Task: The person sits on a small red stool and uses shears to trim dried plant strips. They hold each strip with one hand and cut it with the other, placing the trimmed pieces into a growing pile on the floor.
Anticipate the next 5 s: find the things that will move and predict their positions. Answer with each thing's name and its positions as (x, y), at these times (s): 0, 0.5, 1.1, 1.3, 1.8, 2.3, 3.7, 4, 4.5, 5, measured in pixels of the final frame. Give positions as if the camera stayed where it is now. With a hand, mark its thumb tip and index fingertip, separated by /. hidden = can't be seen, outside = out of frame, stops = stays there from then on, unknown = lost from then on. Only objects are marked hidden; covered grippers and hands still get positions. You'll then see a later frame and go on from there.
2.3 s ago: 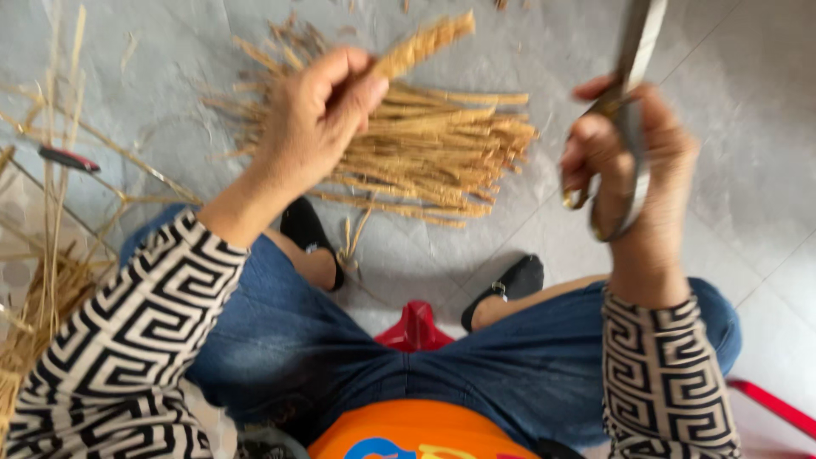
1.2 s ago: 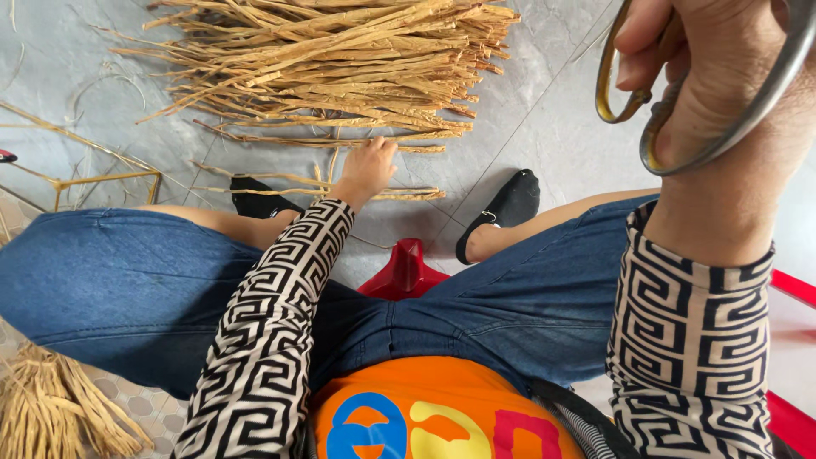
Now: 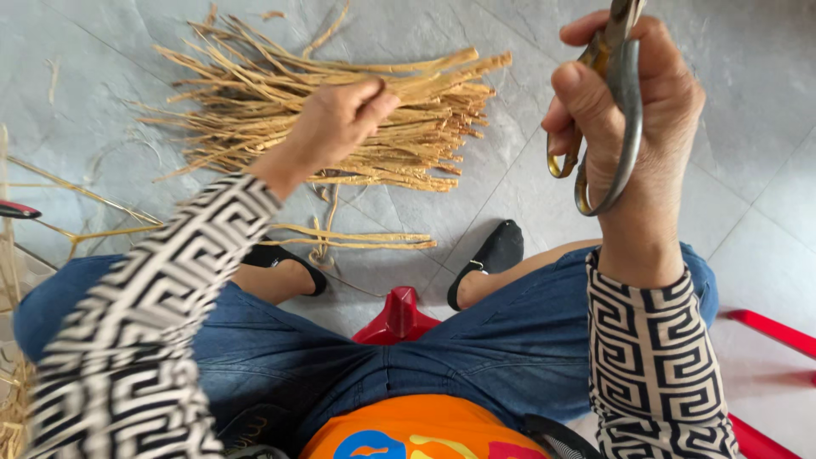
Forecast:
metal shears: (615, 83) (557, 57) (496, 77) (479, 94) (477, 98) (475, 111) (468, 106) (511, 102) (584, 132) (604, 114)
pair of dried plant strips: (370, 97) (347, 121) (309, 95) (305, 97) (302, 97) (297, 114) (293, 120) (280, 114) (341, 217) (340, 229)
left hand: (393, 106)/(379, 118) (351, 138)/(359, 135) (318, 111)/(335, 108) (313, 110)/(330, 106) (309, 112)/(327, 109) (306, 118)/(323, 112) (309, 120)/(322, 123) (306, 121)/(308, 113) (382, 228)/(381, 205) (390, 160)/(391, 135)
right hand: (559, 66)/(573, 46) (498, 79)/(522, 37) (455, 119)/(471, 70) (439, 138)/(457, 83) (434, 144)/(458, 79) (441, 145)/(462, 110) (430, 140)/(451, 102) (456, 111)/(479, 87) (535, 96)/(537, 95) (551, 75)/(549, 83)

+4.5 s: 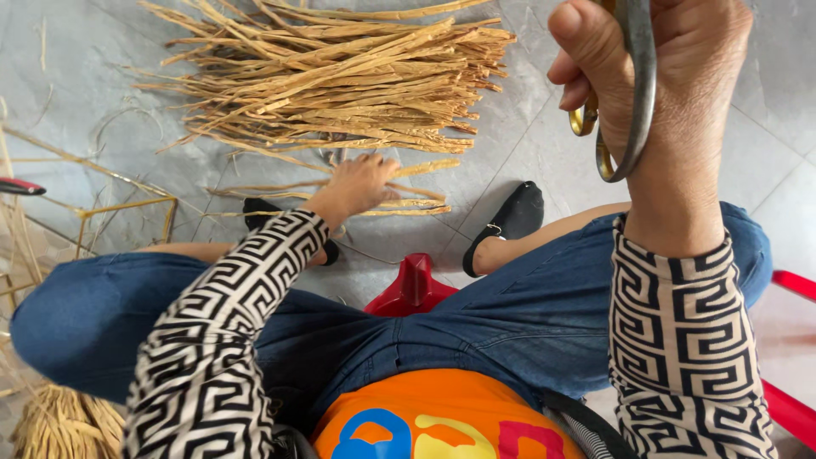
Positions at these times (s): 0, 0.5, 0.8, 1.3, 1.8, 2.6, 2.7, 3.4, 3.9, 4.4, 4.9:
metal shears: (631, 77) (660, 51) (664, 52) (658, 44) (651, 21) (524, 6) (525, 5) (568, 42) (612, 93) (609, 75) (627, 99)
dried plant strip: hidden hidden hidden (344, 89) (354, 68) outside outside (318, 38) (348, 190) stops
left hand: (394, 193)/(392, 168) (401, 119)/(401, 91) (398, 145)/(404, 128) (393, 85)/(382, 56) (385, 76)/(381, 68) (324, 1)/outside (330, 10)/(343, 1) (335, 46)/(336, 39) (391, 180)/(390, 158) (350, 102)/(348, 52) (366, 140)/(368, 136)
right hand: (574, 31)/(574, 31) (596, 2)/(590, 15) (593, 7)/(592, 17) outside/(592, 6) outside (476, 61)/outside (475, 60)/(510, 2) (511, 23)/(535, 17) (556, 33)/(559, 40) (553, 8)/(558, 16) (580, 26)/(572, 51)

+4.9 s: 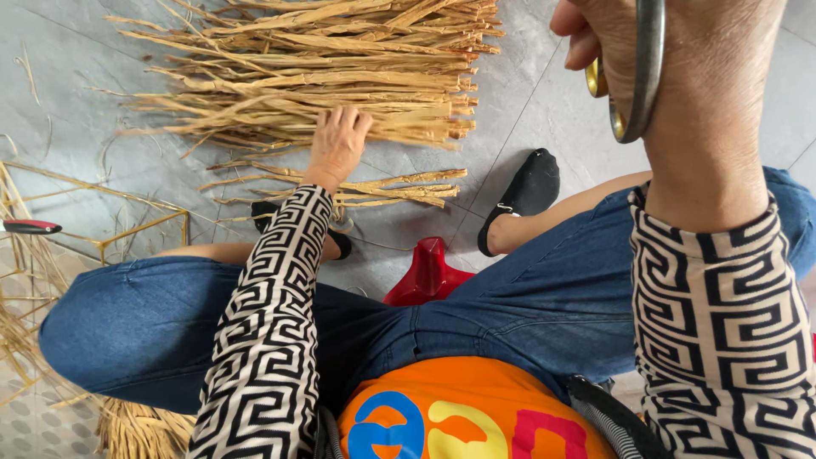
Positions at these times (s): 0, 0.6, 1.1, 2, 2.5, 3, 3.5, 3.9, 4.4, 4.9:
metal shears: (641, 64) (639, 82) (632, 75) (632, 81) (627, 79) (586, 17) (561, 58) (552, 89) (554, 75) (554, 75)
large bundle of dried plant strips: (325, 73) (334, 90) (328, 103) (337, 105) (341, 112) (339, 101) (345, 100) (345, 100) (334, 75) (326, 121)
left hand: (362, 126)/(364, 121) (364, 139)/(380, 109) (384, 197)/(399, 154) (401, 167)/(399, 121) (402, 150)/(389, 126) (402, 135)/(388, 112) (372, 189)/(365, 211) (356, 178)/(360, 197) (344, 150)/(343, 160) (324, 142)/(335, 168)
right hand: outside/(568, 12) (606, 19)/(584, 37) (579, 8)/(567, 25) (578, 14)/(566, 23) (560, 4)/(558, 21) outside (546, 53)/(563, 74) (527, 53)/(575, 21) outside (350, 95)/(371, 71)

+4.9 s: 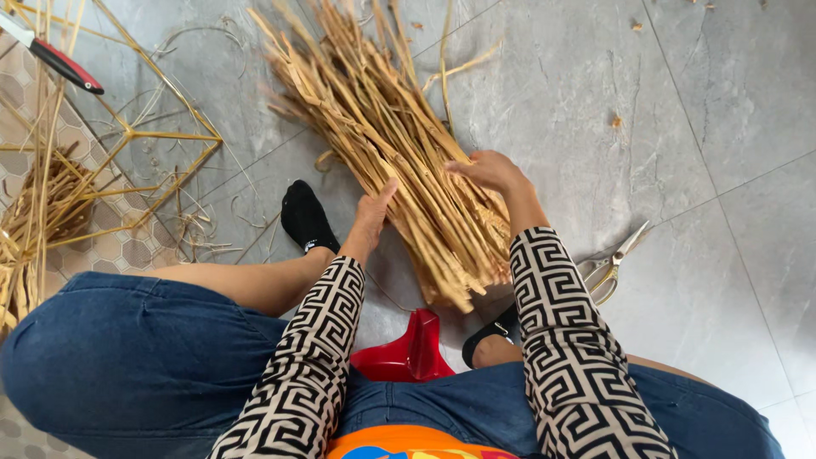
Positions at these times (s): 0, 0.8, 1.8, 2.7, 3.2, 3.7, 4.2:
large bundle of dried plant strips: (408, 159) (414, 149) (474, 277) (470, 224) (486, 240) (470, 229) (448, 212)
left hand: (396, 178)/(380, 195) (413, 177)/(410, 140) (464, 331)/(458, 233) (476, 234)/(455, 171) (481, 291)/(471, 188) (471, 275)/(455, 183) (462, 247)/(465, 218)
right hand: (448, 159)/(472, 149) (426, 199)/(429, 145) (469, 311)/(492, 230) (445, 299)/(492, 194) (461, 266)/(485, 218) (437, 266)/(455, 228) (415, 269)/(451, 208)

